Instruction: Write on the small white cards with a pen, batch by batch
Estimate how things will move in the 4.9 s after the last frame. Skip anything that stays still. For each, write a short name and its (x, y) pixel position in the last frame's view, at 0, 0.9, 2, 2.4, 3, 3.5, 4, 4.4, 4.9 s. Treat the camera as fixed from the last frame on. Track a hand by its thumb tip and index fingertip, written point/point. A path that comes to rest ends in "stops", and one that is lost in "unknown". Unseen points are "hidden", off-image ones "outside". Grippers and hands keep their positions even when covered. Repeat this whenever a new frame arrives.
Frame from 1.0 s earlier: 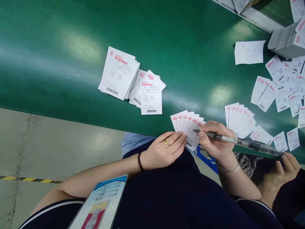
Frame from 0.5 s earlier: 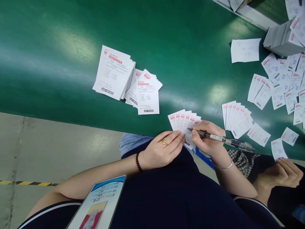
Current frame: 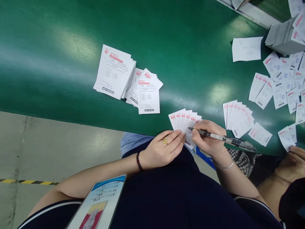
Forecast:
black pen with clear barrel: (222, 139) (230, 143) (223, 142) (225, 142) (192, 131) (183, 136) (200, 151) (211, 153) (214, 147)
batch of small white cards: (185, 125) (187, 125) (186, 125) (187, 125) (182, 127) (179, 128) (195, 152) (205, 170) (212, 155)
left hand: (181, 144)/(186, 141) (180, 144)/(186, 141) (180, 145)/(187, 142) (180, 144)/(187, 141) (180, 145)/(186, 144) (179, 150)/(185, 151) (185, 162)/(195, 166) (186, 176)/(204, 188) (194, 157)/(211, 170)
right hand: (194, 129)/(195, 133) (200, 133)/(201, 135) (197, 133)/(198, 135) (198, 132)/(200, 135) (186, 122)/(180, 117) (183, 131)/(180, 117) (202, 145)/(200, 140) (208, 150)/(209, 143) (212, 146)/(214, 137)

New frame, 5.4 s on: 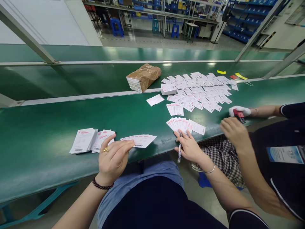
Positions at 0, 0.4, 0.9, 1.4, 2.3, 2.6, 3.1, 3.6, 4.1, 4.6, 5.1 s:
black pen with clear barrel: (180, 148) (184, 146) (193, 143) (192, 146) (188, 147) (170, 146) (109, 145) (102, 143) (104, 146) (114, 142) (109, 171)
batch of small white cards: (139, 140) (145, 134) (168, 119) (174, 125) stops
batch of small white cards: (180, 125) (183, 124) (193, 121) (195, 122) stops
batch of small white cards: (106, 138) (106, 138) (106, 138) (106, 138) (106, 138) (106, 138) (105, 142) (101, 142) (102, 141) (110, 140) (101, 167)
left hand: (128, 145)/(135, 145) (135, 137)/(143, 137) (165, 123)/(170, 123) (174, 131)/(174, 133) (155, 159)/(160, 154) (116, 172)/(119, 166) (85, 184)/(88, 176) (76, 183)/(77, 177) (65, 194)/(68, 187) (61, 208)/(62, 199) (93, 174)/(111, 158)
right hand: (175, 148)/(175, 143) (179, 146)/(180, 142) (216, 140)/(209, 131) (186, 143)/(187, 140) (181, 145)/(183, 142) (161, 144)/(162, 141) (100, 161)/(100, 135) (91, 155)/(102, 138) (100, 154)/(100, 137) (108, 150)/(110, 138) (103, 188)/(102, 170)

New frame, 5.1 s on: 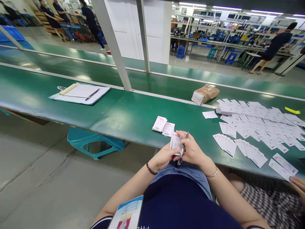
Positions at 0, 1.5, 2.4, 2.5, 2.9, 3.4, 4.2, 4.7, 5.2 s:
black pen with clear barrel: (183, 149) (204, 158) (204, 151) (204, 150) (203, 149) (205, 150) (205, 149) (204, 141) (181, 122)
batch of small white cards: (176, 144) (188, 165) (189, 153) (189, 151) (187, 151) (185, 149) (180, 146) (158, 129) (173, 143)
single small white card: hidden hidden hidden hidden hidden hidden (191, 150) (188, 140) (169, 128)
left hand: (180, 145)/(183, 142) (190, 166)/(193, 167) (193, 153)/(194, 152) (193, 153)/(193, 151) (192, 152)/(192, 150) (192, 150)/(191, 147) (186, 144)/(185, 141) (166, 130)/(162, 126) (177, 143)/(177, 141)
right hand: (175, 157)/(181, 145) (189, 150)/(196, 149) (193, 146)/(199, 146) (193, 144)/(199, 145) (192, 145)/(198, 145) (195, 144)/(202, 145) (195, 142)/(202, 144) (194, 135)/(202, 135) (177, 123)/(181, 121)

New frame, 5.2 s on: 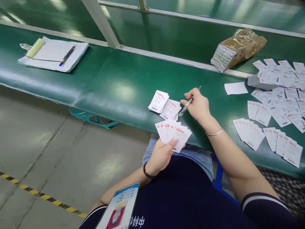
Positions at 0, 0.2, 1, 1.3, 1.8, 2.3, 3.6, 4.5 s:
black pen with clear barrel: (189, 102) (210, 130) (219, 141) (218, 140) (219, 143) (220, 143) (219, 143) (216, 140)
batch of small white cards: (173, 134) (180, 135) (192, 140) (192, 140) (190, 139) (191, 139) (192, 141) (195, 144)
left hand: (179, 138)/(180, 132) (186, 139)/(185, 132) (191, 139)/(195, 138) (194, 140)/(197, 139) (194, 140)/(196, 135) (196, 143)/(197, 138) (195, 145)/(195, 138) (198, 149)/(198, 140)
right hand: (182, 103)/(189, 101) (191, 121)/(201, 120) (202, 133)/(213, 132) (202, 132)/(213, 133) (203, 135)/(214, 135) (204, 136)/(215, 135) (201, 134)/(211, 134) (199, 135)/(210, 133)

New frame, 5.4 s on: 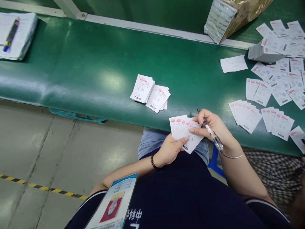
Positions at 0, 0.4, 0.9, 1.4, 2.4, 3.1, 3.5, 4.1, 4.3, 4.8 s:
black pen with clear barrel: (211, 132) (217, 125) (214, 121) (224, 106) (208, 121) (207, 123) (206, 122) (206, 122) (212, 119) (208, 121)
batch of small white cards: (186, 132) (192, 127) (193, 124) (193, 123) (187, 119) stops
left hand: (191, 137)/(190, 129) (186, 148)/(183, 139) (190, 140)/(195, 139) (189, 141)/(195, 138) (188, 137)/(191, 136) stops
right hand: (189, 131)/(202, 124) (194, 125)/(207, 118) (194, 123)/(205, 115) (209, 103)/(218, 98) (187, 120)/(187, 121) (186, 122)/(185, 122) (185, 120)/(184, 123) (185, 121)/(185, 122) (189, 120)/(188, 121) (188, 120)/(187, 122)

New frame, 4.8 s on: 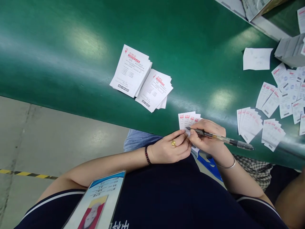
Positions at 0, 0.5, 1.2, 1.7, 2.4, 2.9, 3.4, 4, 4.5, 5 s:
black pen with clear barrel: (220, 138) (219, 139) (221, 138) (225, 140) (223, 140) (224, 140) (228, 142) (227, 142) (227, 142) (235, 146)
right hand: (192, 129)/(192, 131) (192, 129)/(191, 131) (193, 129)/(192, 131) (195, 130)/(195, 132) (195, 130)/(194, 133) (196, 131)/(195, 132) (199, 132)/(198, 133) (198, 132)/(197, 134) (199, 132)/(198, 134) (204, 135)/(203, 137)

